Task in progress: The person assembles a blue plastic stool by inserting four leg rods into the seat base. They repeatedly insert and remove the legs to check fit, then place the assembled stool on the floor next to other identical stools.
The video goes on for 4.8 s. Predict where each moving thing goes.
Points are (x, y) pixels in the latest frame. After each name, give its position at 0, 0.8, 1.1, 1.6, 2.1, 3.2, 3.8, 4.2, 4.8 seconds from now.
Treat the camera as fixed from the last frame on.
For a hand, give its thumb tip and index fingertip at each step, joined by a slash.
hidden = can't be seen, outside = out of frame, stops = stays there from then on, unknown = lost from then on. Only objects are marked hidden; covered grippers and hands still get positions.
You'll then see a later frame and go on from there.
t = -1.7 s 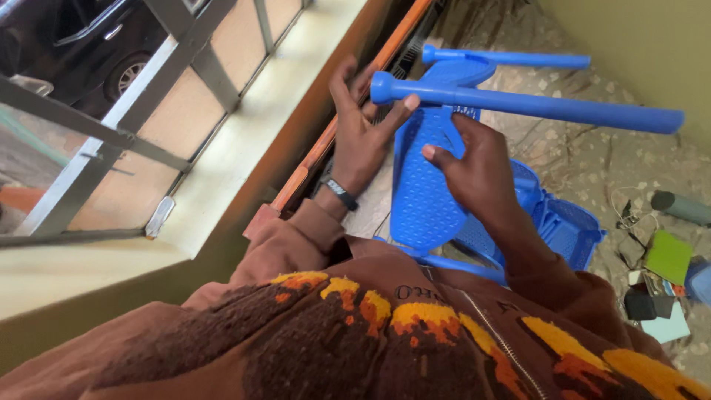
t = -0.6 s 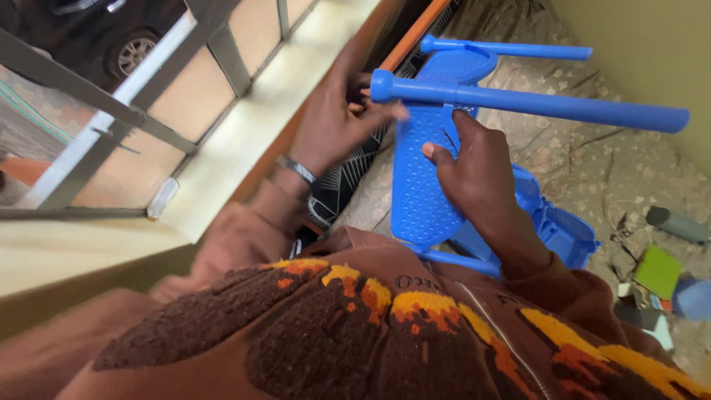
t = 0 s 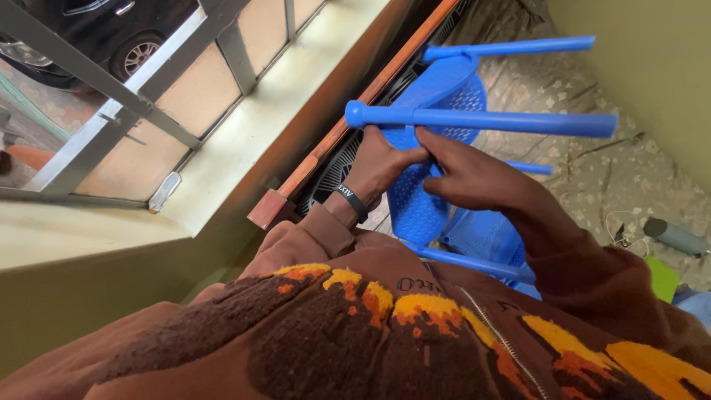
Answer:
blue plastic basket with four leg rods: (438, 147) (419, 144) (429, 157) (417, 146) (433, 158) (446, 163) (448, 154) (444, 149) (443, 148)
left hand: (427, 146)/(417, 125) (427, 135)/(324, 79) (423, 143)/(348, 87) (410, 128)/(345, 93) (419, 136)/(357, 94) (342, 42)/(362, 36) (430, 103)/(391, 92) (444, 123)/(388, 105) (452, 130)/(350, 87)
right hand: (423, 185)/(412, 133) (502, 150)/(474, 111) (489, 145)/(465, 112) (478, 133)/(436, 107) (451, 128)/(429, 106) (454, 158)/(456, 137) (450, 152)/(459, 132) (457, 160)/(459, 127) (548, 168)/(520, 125)

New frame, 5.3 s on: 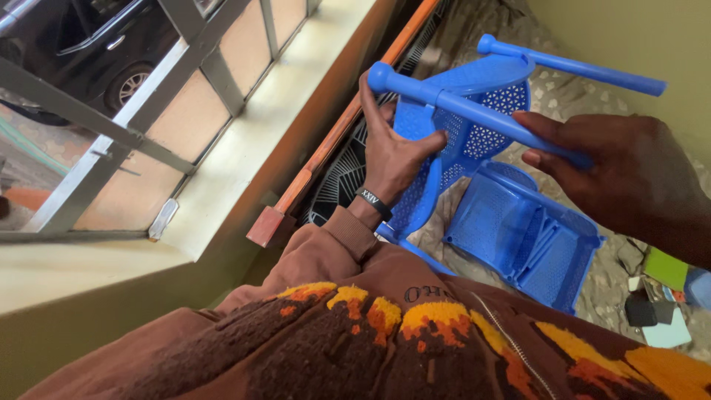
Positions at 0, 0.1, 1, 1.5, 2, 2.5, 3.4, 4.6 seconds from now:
blue plastic basket with four leg rods: (447, 139) (450, 139) (443, 94) (453, 105) (460, 92) (467, 74) (517, 51) (555, 64)
left hand: (443, 135)/(359, 68) (444, 137)/(362, 70) (389, 66)/(357, 58) (378, 63)/(373, 70) (405, 85)/(377, 67) (439, 89)/(409, 77) (505, 69)/(466, 61) (495, 45)/(491, 59)
right hand: (527, 167)/(516, 117) (527, 168)/(516, 118) (571, 89)/(540, 105) (490, 144)/(476, 156) (476, 159)/(472, 158) (502, 122)/(497, 127) outside/(581, 36) (689, 123)/(699, 135)

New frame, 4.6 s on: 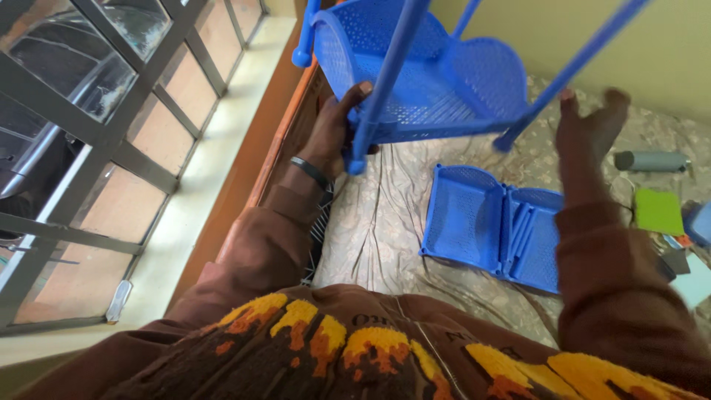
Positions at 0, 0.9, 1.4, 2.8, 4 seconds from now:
blue plastic basket with four leg rods: (420, 83) (410, 107) (411, 116) (397, 116) (399, 124)
left hand: (360, 86)/(370, 96) (311, 34)/(330, 47) (306, 68)/(317, 66) (377, 101)/(311, 128) (312, 59)/(322, 47)
right hand: (565, 88)/(582, 94) (488, 115)/(479, 117) (498, 116)/(489, 119) (393, 158)/(409, 114) (409, 158)/(417, 149)

